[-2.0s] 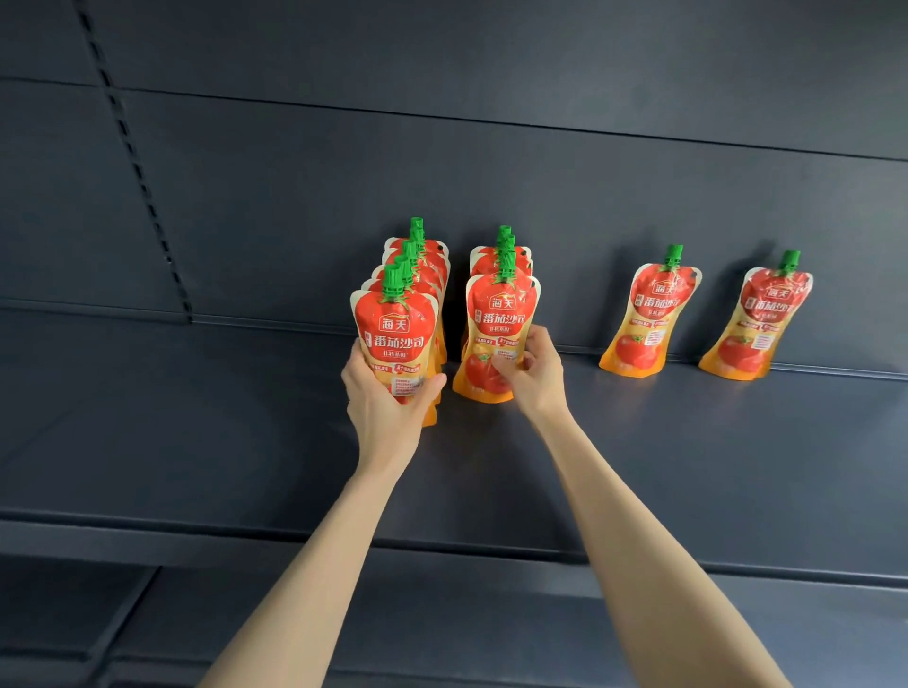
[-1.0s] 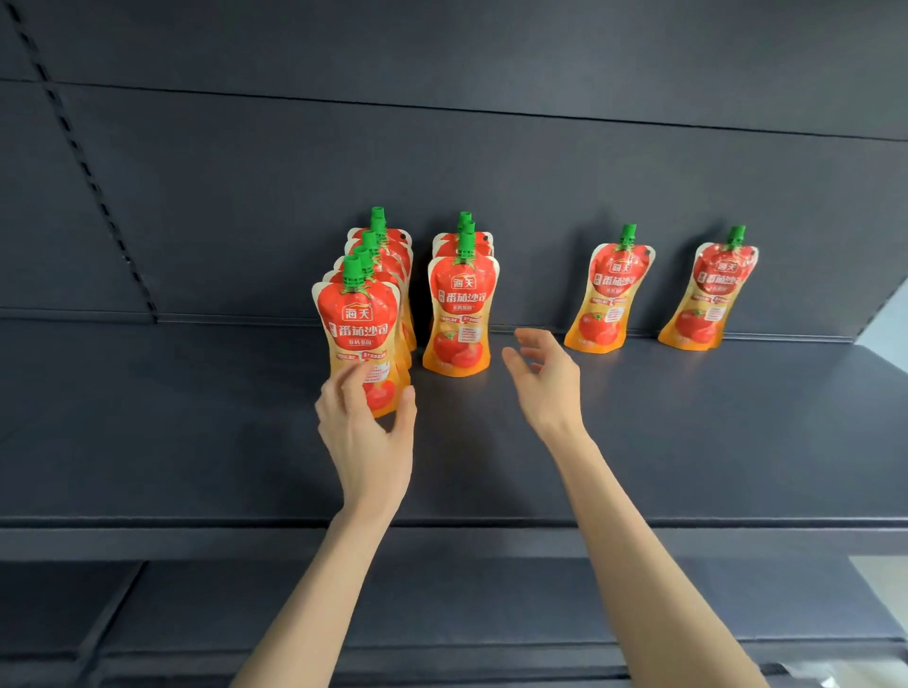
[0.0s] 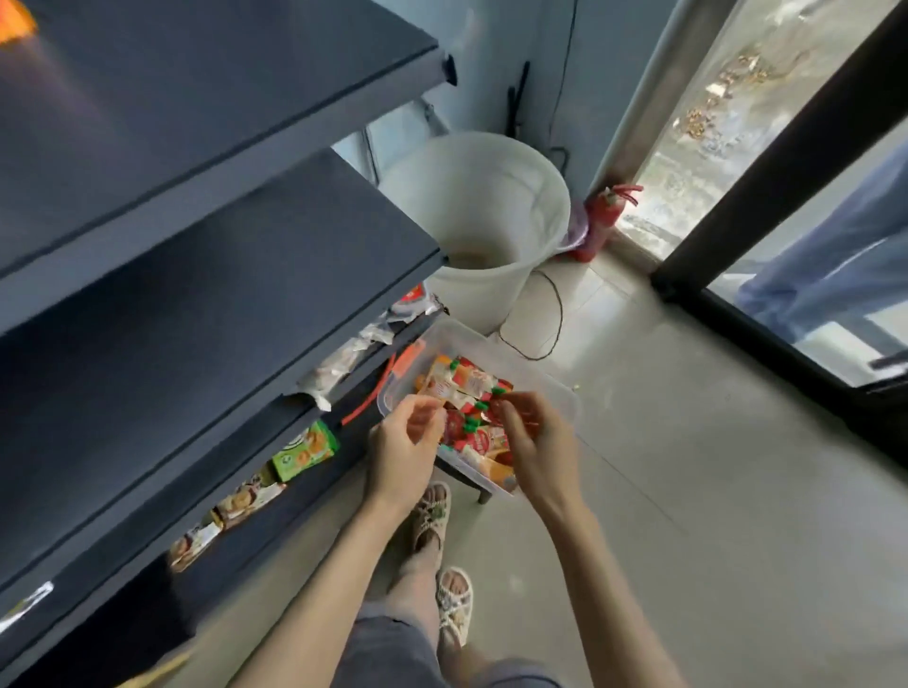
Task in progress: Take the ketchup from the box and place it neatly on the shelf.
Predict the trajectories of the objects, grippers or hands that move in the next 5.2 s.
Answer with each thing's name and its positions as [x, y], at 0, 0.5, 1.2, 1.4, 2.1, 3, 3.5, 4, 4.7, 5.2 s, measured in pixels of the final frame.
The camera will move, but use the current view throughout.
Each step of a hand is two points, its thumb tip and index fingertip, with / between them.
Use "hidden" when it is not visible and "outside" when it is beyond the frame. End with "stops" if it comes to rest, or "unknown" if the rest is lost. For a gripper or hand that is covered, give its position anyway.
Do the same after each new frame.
red ketchup pouch with green cap: hidden [430, 397] [430, 397] [432, 394] [445, 398] [3, 485] outside outside outside outside
red ketchup pouch with green cap: hidden [522, 379] [507, 420] [507, 420] [503, 403] [155, 414] outside outside outside outside
left hand: [441, 411]/[446, 405] [469, 390]/[469, 390] [465, 398]/[460, 404] [460, 396]/[438, 395] [453, 374]/[450, 385] [10, 480]/[10, 453] outside outside outside outside
right hand: [500, 400]/[492, 399] [519, 390]/[514, 389] [498, 417]/[506, 422] [499, 418]/[507, 423] [500, 396]/[504, 399] [153, 421]/[154, 387] outside outside outside outside

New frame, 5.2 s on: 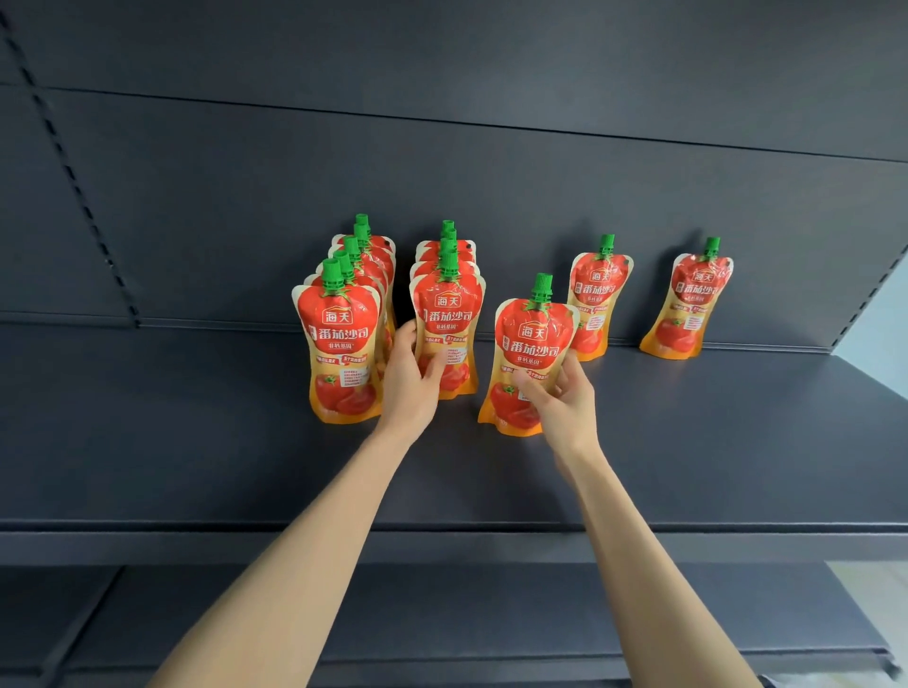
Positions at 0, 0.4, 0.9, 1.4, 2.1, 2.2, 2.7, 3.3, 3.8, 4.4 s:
red ketchup pouch with green cap: [447, 332] [431, 296] [431, 296] [431, 296] [431, 296] [431, 296] hidden hidden hidden hidden
red ketchup pouch with green cap: [528, 365] [479, 365] [449, 353] [445, 351] [437, 349] stops
left hand: [445, 346]/[425, 318] [377, 373]/[350, 360] [376, 369]/[317, 348] [375, 369]/[319, 349] [457, 407]/[441, 376] [523, 444]/[515, 416] outside outside outside outside
right hand: [516, 367]/[533, 345] [466, 375]/[487, 355] [437, 368]/[460, 348] [436, 371]/[458, 354] [535, 411]/[541, 384] [600, 450]/[598, 428] outside outside outside outside

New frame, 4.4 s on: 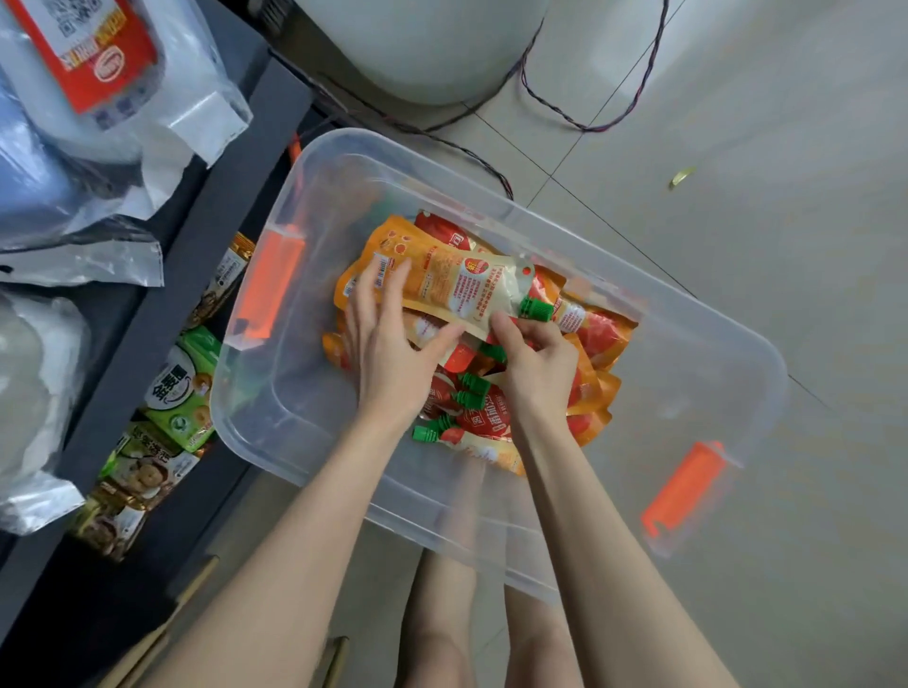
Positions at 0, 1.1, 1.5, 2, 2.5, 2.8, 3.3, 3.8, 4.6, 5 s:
red ketchup pouch with green cap: [440, 281] [553, 404] [540, 407] [592, 568] hidden hidden hidden hidden hidden hidden
red ketchup pouch with green cap: [418, 332] [423, 317] [423, 323] [409, 484] hidden hidden hidden hidden hidden hidden
left hand: [460, 317]/[408, 259] [456, 367]/[441, 295] [456, 339]/[445, 303] [338, 404]/[405, 424] unknown
right hand: [497, 308]/[495, 320] [563, 376]/[565, 406] [551, 378]/[543, 395] [573, 537]/[561, 498] unknown

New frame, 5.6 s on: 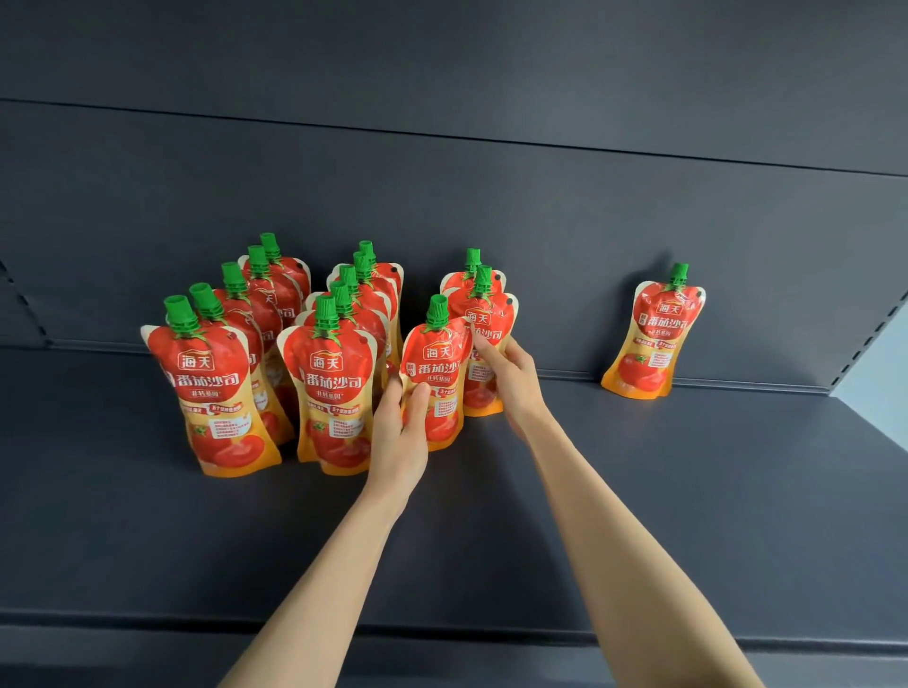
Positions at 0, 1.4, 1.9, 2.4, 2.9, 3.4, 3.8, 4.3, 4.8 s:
red ketchup pouch with green cap: [481, 350] [477, 345] [467, 298] stops
red ketchup pouch with green cap: [434, 382] [437, 381] [442, 380] [461, 370] stops
left hand: [425, 380]/[417, 361] [425, 380]/[417, 361] [427, 381]/[418, 360] [441, 382]/[443, 368] [438, 378]/[430, 355] [574, 482]/[575, 453] outside outside outside
right hand: [474, 335]/[471, 329] [482, 345]/[480, 342] [499, 343]/[500, 339] [468, 379]/[477, 367] [468, 370]/[483, 356] [670, 506]/[669, 482] outside outside outside

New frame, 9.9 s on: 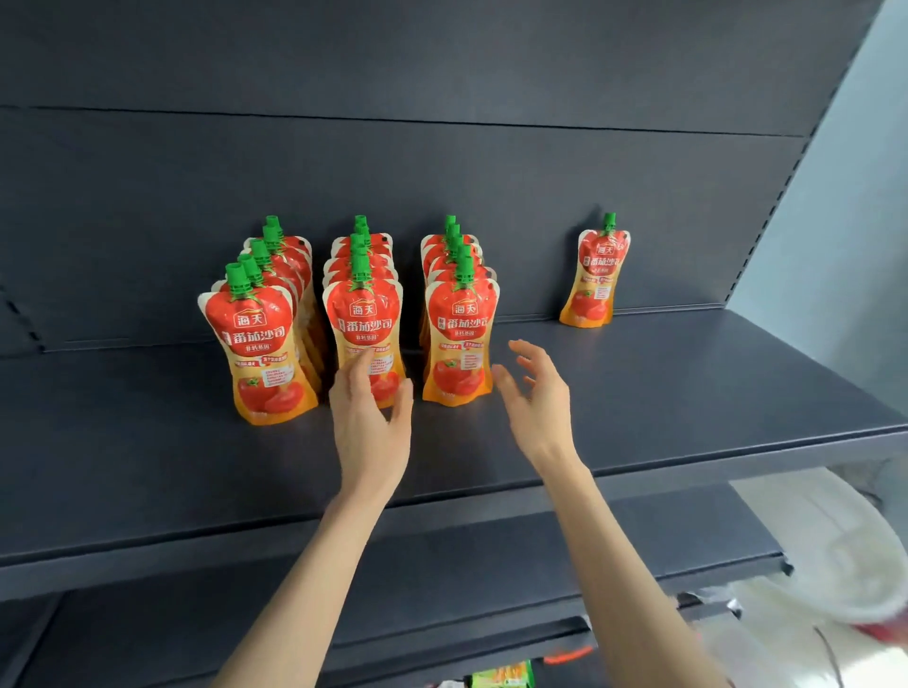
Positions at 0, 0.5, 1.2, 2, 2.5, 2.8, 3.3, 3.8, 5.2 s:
red ketchup pouch with green cap: hidden hidden outside outside outside outside outside [727, 564] [530, 355]
red ketchup pouch with green cap: hidden hidden outside outside outside outside outside [772, 504] [519, 284]
left hand: [407, 379]/[374, 346] [755, 588]/[751, 570] outside outside outside outside outside/[838, 687] [762, 561]/[733, 537] [543, 359]/[525, 346]
right hand: [498, 364]/[511, 338] [839, 611]/[823, 589] outside outside outside outside outside [839, 539]/[818, 528] [534, 301]/[533, 290]

